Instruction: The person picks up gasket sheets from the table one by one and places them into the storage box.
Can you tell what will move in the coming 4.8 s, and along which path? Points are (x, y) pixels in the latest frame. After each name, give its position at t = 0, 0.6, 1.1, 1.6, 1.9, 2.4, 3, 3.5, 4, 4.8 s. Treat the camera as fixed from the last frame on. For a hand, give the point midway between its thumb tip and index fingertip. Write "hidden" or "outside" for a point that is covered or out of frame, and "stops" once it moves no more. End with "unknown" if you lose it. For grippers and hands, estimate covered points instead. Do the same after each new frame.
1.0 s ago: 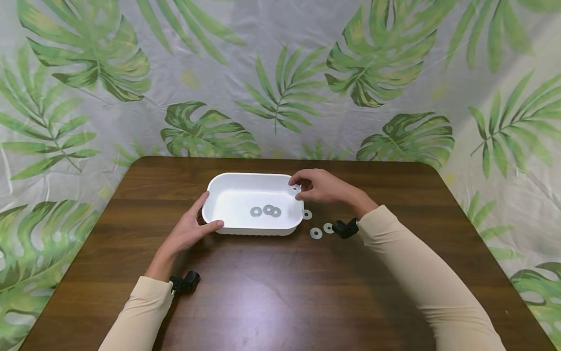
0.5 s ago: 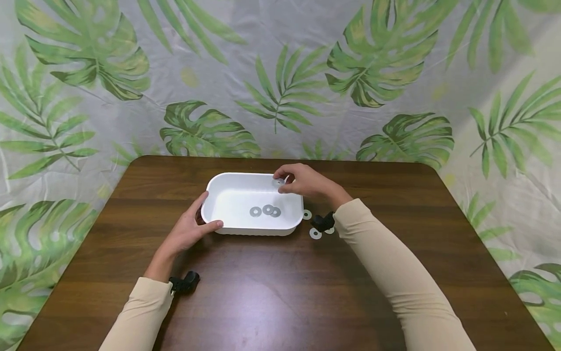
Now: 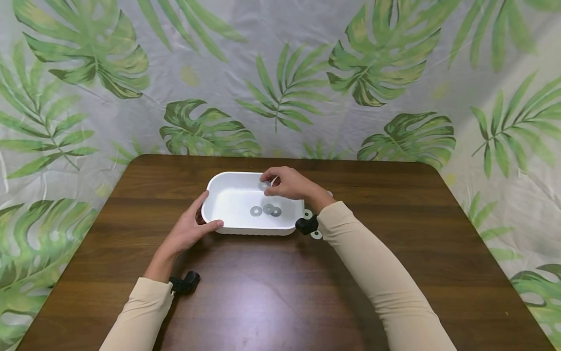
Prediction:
gray ring gasket: (264, 185) (262, 185) (267, 224) stops
right hand: (268, 187) (265, 185) (279, 181) (318, 199) (330, 203) (337, 217) (336, 225) stops

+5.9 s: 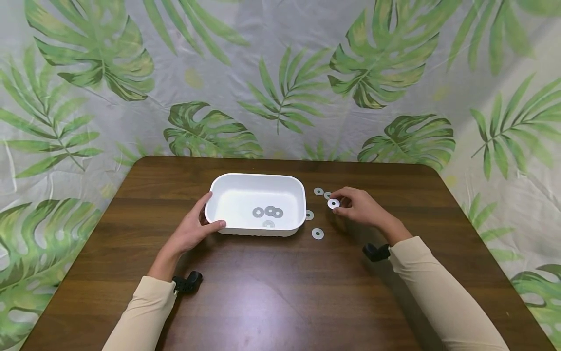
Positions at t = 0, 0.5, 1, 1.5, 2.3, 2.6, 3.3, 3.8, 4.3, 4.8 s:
gray ring gasket: (333, 204) (316, 192) (303, 184) (286, 184) (286, 182) (288, 201) stops
right hand: (335, 204) (317, 192) (305, 185) (288, 186) (288, 184) (294, 180) (329, 208) (323, 230) stops

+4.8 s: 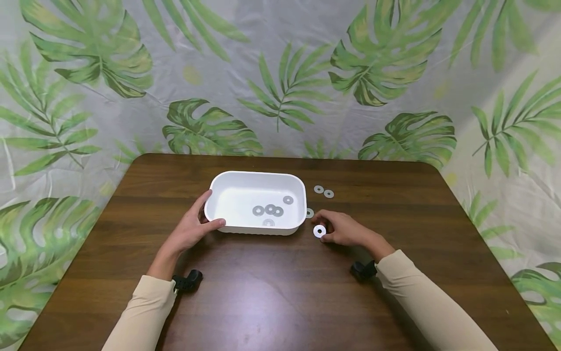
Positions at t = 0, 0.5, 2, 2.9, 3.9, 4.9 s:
gray ring gasket: (319, 231) (320, 231) (314, 201) (279, 186) (267, 185) (262, 200)
right hand: (320, 230) (322, 232) (315, 204) (281, 188) (269, 187) (276, 178)

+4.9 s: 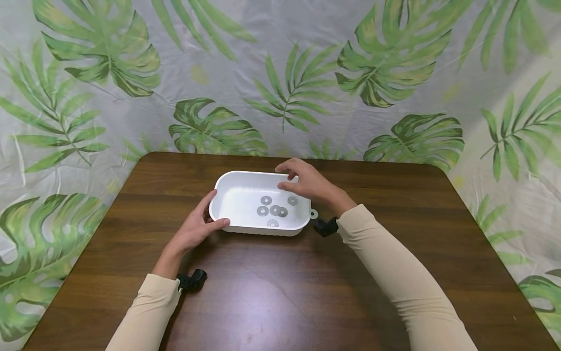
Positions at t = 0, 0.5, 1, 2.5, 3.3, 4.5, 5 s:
gray ring gasket: (313, 214) (313, 214) (313, 214) (314, 214) (315, 213) (324, 197) (322, 193)
right hand: (281, 179) (317, 193) (330, 208) (317, 213) (316, 214) (326, 199) (323, 194)

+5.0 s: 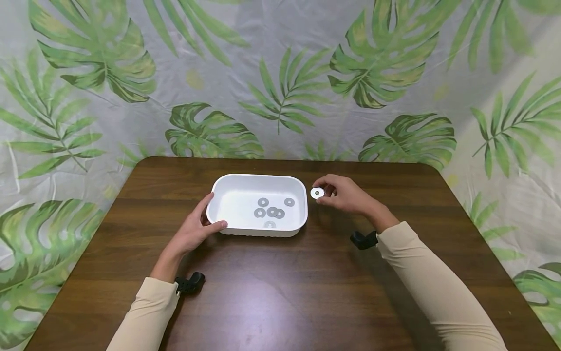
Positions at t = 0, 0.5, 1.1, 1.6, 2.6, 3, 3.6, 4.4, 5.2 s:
gray ring gasket: (317, 193) (308, 188) (290, 186) (282, 187) (280, 186) (290, 222) stops
right hand: (318, 195) (309, 190) (293, 188) (284, 188) (281, 187) (288, 179) (314, 179) (334, 189) (333, 195)

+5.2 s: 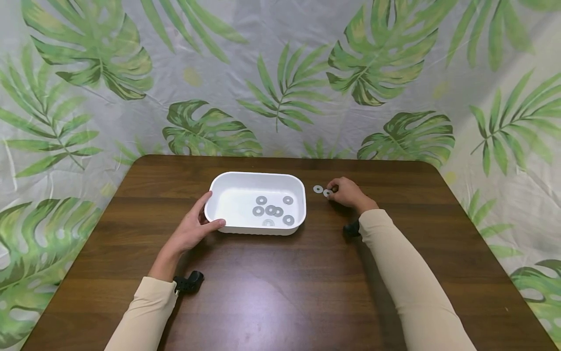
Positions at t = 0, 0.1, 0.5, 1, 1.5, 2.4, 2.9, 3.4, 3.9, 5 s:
gray ring gasket: (328, 193) (329, 192) (330, 193) (330, 193) (333, 191) (321, 185) (306, 188) (296, 194) (295, 195) (283, 210)
right hand: (331, 193) (332, 193) (332, 193) (332, 193) (334, 191) (323, 187) (308, 190) (298, 196) (297, 196) (324, 182)

